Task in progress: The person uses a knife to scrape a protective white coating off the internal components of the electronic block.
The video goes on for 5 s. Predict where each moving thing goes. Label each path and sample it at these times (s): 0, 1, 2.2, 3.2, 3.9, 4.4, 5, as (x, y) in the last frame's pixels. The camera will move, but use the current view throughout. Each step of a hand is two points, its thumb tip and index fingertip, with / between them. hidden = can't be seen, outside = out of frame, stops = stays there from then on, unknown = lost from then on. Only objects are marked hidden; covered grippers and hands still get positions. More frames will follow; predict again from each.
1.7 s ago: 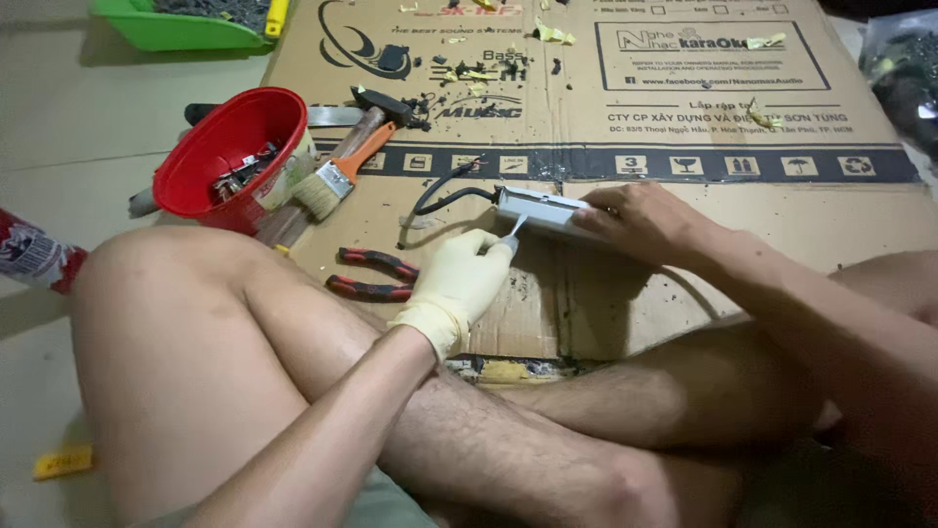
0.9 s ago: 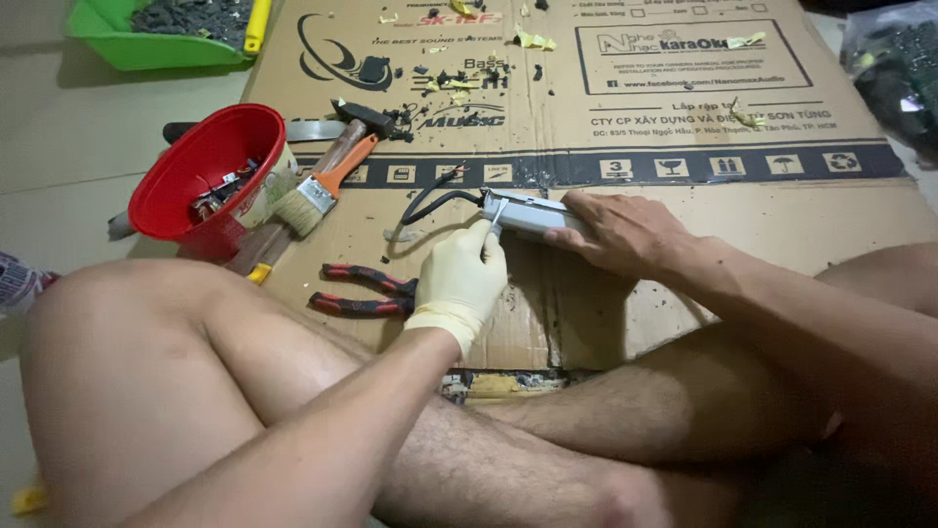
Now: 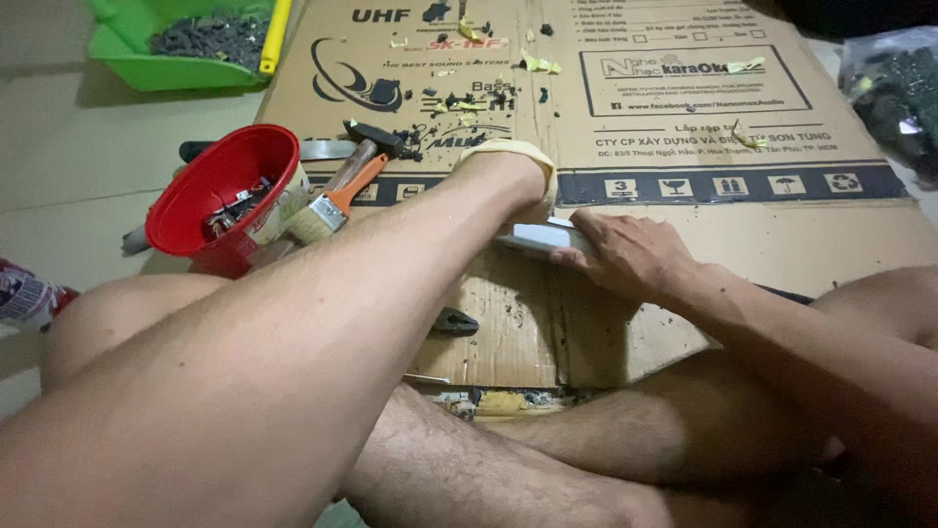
silver metal power supply block with black cables: (564, 241) (568, 254) (570, 251) (574, 262) (579, 249) (576, 247) (594, 250)
thin metal blade tool with orange handle: hidden hidden (531, 263) hidden (576, 275) (581, 258) (572, 282)
left hand: (548, 223)/(534, 204) (517, 257)/(510, 244) (523, 283)/(524, 298) (626, 187)/(604, 205) (576, 294)/(564, 310) (572, 283)/(568, 298) (642, 249)/(626, 249)
right hand: (558, 251)/(578, 243) (554, 283)/(575, 257) (560, 278)/(579, 247) (565, 280)/(564, 280) (621, 274)/(625, 258) (612, 278)/(618, 255) (600, 295)/(604, 287)

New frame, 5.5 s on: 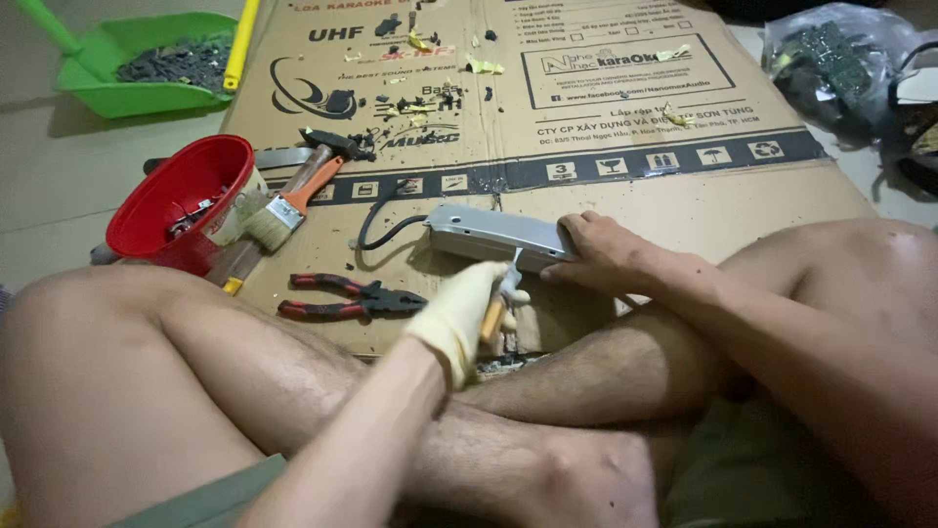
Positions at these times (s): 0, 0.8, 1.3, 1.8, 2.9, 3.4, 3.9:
silver metal power supply block with black cables: (513, 239) (518, 223) (521, 218) (522, 225) (526, 201) (482, 196) (523, 226)
thin metal blade tool with orange handle: (509, 279) (507, 251) (511, 242) (516, 232) hidden hidden (554, 255)
left hand: (509, 269)/(519, 288) (506, 280)/(509, 296) (503, 282)/(501, 290) (512, 263)/(518, 276) (541, 207)/(558, 216) (504, 204)/(520, 181) (560, 283)/(544, 304)
right hand: (545, 280)/(560, 237) (539, 284)/(569, 242) (530, 276)/(569, 243) (563, 268)/(580, 251) (571, 258)/(581, 252) (577, 254)/(595, 260) (574, 291)/(600, 273)

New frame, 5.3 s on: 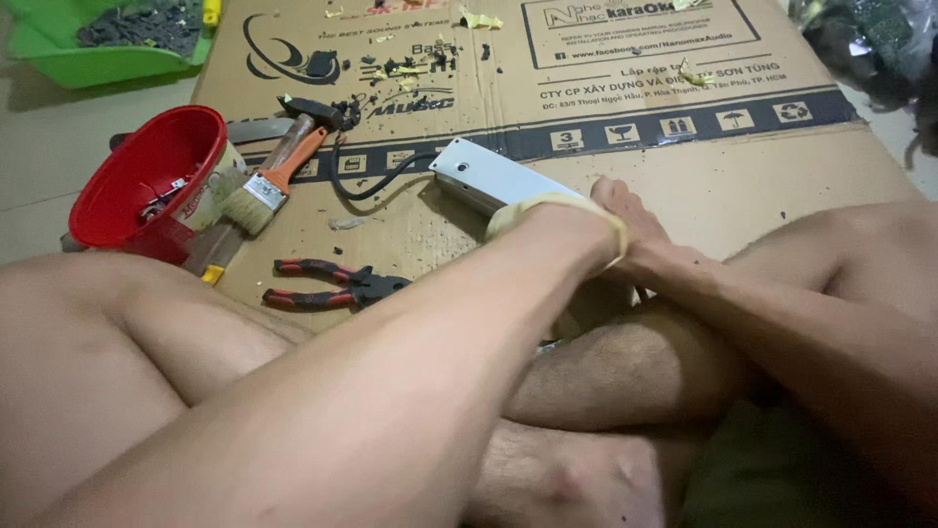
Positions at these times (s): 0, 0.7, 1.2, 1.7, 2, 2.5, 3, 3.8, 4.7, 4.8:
silver metal power supply block with black cables: (519, 186) (519, 196) (520, 187) (522, 189) (515, 195) (517, 198) (504, 203) (515, 174) stops
thin metal blade tool with orange handle: hidden (538, 257) (538, 254) (538, 252) (539, 251) (542, 256) (536, 258) (550, 207) (576, 204) (578, 202)
left hand: (566, 255)/(544, 258) (536, 268)/(525, 295) (554, 260)/(536, 265) (558, 260)/(540, 269) (533, 266)/(521, 292) (531, 270)/(519, 298) (532, 274)/(516, 301) (556, 251)/(539, 245) (570, 222)/(558, 237) (575, 211)/(565, 228)
right hand: (571, 248)/(599, 208) (536, 262)/(596, 217) (553, 255)/(597, 216) (559, 250)/(594, 220) (540, 262)/(599, 214) (551, 263)/(591, 223) (547, 268)/(586, 224) (564, 229)/(589, 211) (571, 224)/(587, 212) (579, 229)/(590, 213)

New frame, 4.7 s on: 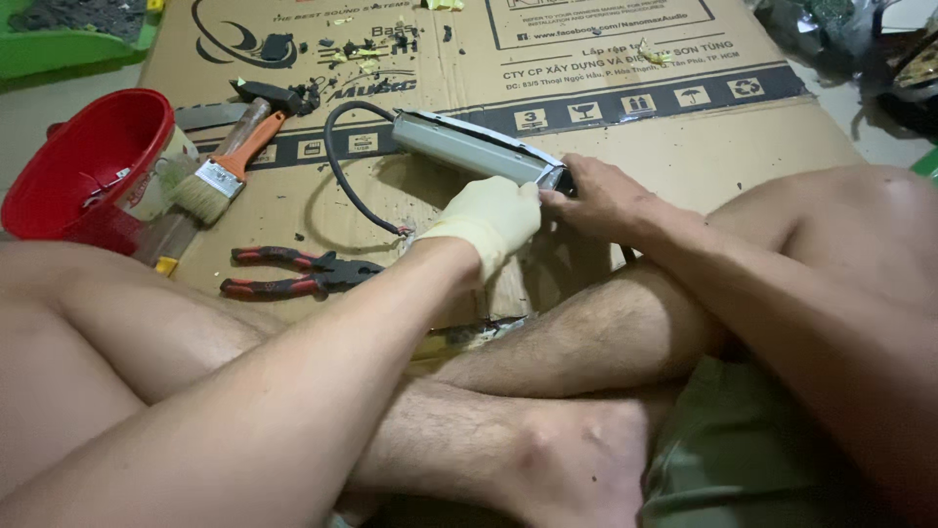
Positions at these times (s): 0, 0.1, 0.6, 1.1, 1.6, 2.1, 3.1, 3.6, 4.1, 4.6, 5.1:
silver metal power supply block with black cables: (481, 153) (477, 153) (473, 144) (468, 161) (474, 181) (469, 179) (462, 170) (474, 179) (481, 198) (488, 193) (481, 185)
thin metal blade tool with orange handle: (539, 180) (541, 177) hidden hidden hidden (511, 233) (366, 200) (309, 165) (336, 176) (347, 178) (316, 197)
left hand: (533, 197)/(524, 216) (538, 186)/(530, 206) (535, 162)/(526, 184) (525, 175)/(515, 196) (520, 206)/(509, 222) (493, 261)/(487, 274) (373, 222)/(379, 275) (328, 186)/(341, 206) (348, 192)/(355, 224) (350, 195)/(363, 218) (317, 231)/(336, 247)
right hand: (536, 202)/(553, 191) (545, 208)/(556, 192) (535, 220)/(535, 212) (529, 215)/(545, 194) (531, 215)/(552, 193) (518, 246)/(542, 187) (471, 218)/(490, 152) (449, 213)/(478, 159) (515, 209)/(468, 177) (450, 177)/(567, 184) (445, 201)/(517, 185)

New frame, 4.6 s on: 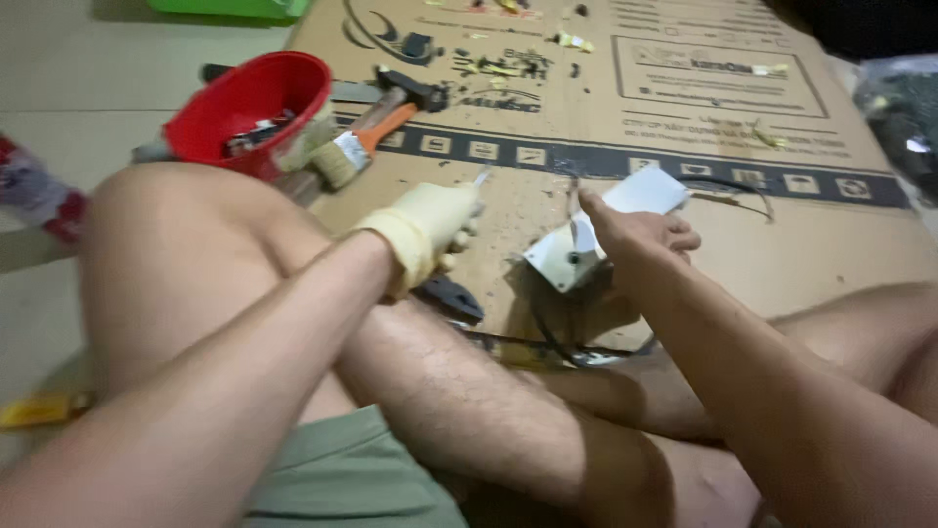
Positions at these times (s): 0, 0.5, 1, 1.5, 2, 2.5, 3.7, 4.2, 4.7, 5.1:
silver metal power supply block with black cables: (607, 227) (597, 218) (574, 227) (580, 220) (592, 189) (598, 186) (589, 195) (586, 225) (578, 204) (592, 212)
thin metal blade tool with orange handle: (479, 180) (477, 191) (500, 235) (494, 206) (541, 148) (539, 158) hidden hidden (516, 206) (532, 181)
left hand: (479, 196)/(481, 220) (476, 222)/(472, 240) (483, 257)/(470, 265) (491, 216)/(476, 246) (538, 165)/(533, 201) (538, 173)/(532, 193) (555, 177)/(545, 152) (526, 223)/(502, 214) (513, 222)/(505, 243) (530, 194)/(521, 216)
right hand: (580, 204)/(684, 238) (561, 224)/(630, 227) (563, 268)/(582, 198) (561, 227)/(586, 202) (591, 177)/(607, 203) (592, 173)/(609, 201) (573, 184)/(592, 190) (549, 246)/(577, 213) (555, 221)/(582, 207) (559, 200)/(580, 193)

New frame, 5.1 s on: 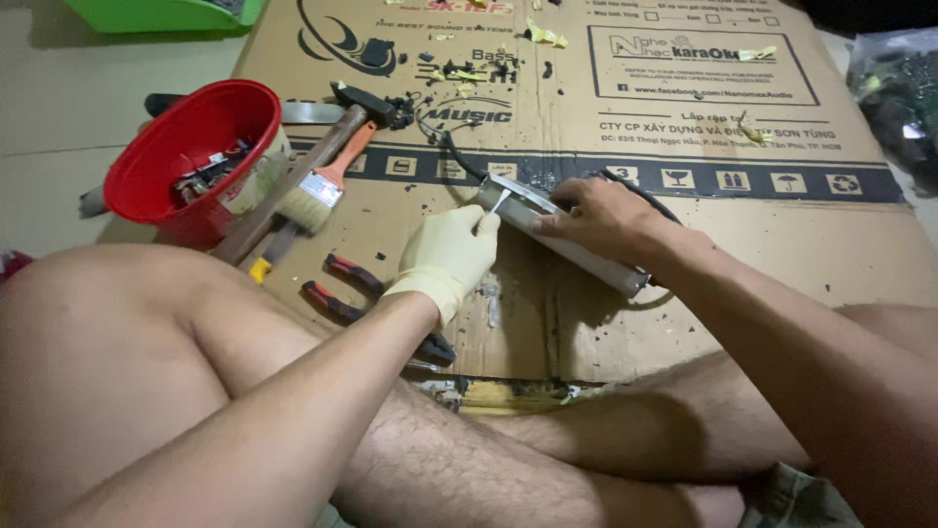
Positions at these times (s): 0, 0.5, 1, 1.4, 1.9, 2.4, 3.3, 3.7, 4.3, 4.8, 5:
silver metal power supply block with black cables: (561, 235) (551, 229) (550, 244) (551, 242) (545, 245) (541, 249) (535, 267) (537, 265) (534, 276) (547, 258) (554, 257)
thin metal blade tool with orange handle: (495, 207) hidden hidden hidden (477, 242) (469, 257) (466, 259) (469, 255) (469, 249) (470, 255) (469, 258)
left hand: (494, 224)/(488, 243) (476, 245)/(468, 228) (471, 275)/(467, 264) (486, 239)/(475, 245) (474, 259)/(474, 285) (467, 275)/(460, 294) (465, 273)/(462, 286) (471, 284)/(468, 292) (471, 299)/(464, 299) (475, 294)/(463, 295) (474, 273)/(458, 293)
right hand: (524, 227)/(550, 212) (516, 248)/(551, 217) (523, 266)/(543, 226) (514, 267)/(546, 223) (558, 304)/(593, 243) (551, 306)/(585, 246) (477, 254)/(488, 197) (471, 255)/(492, 185) (505, 248)/(504, 163) (555, 263)/(557, 144) (580, 271)/(598, 135)

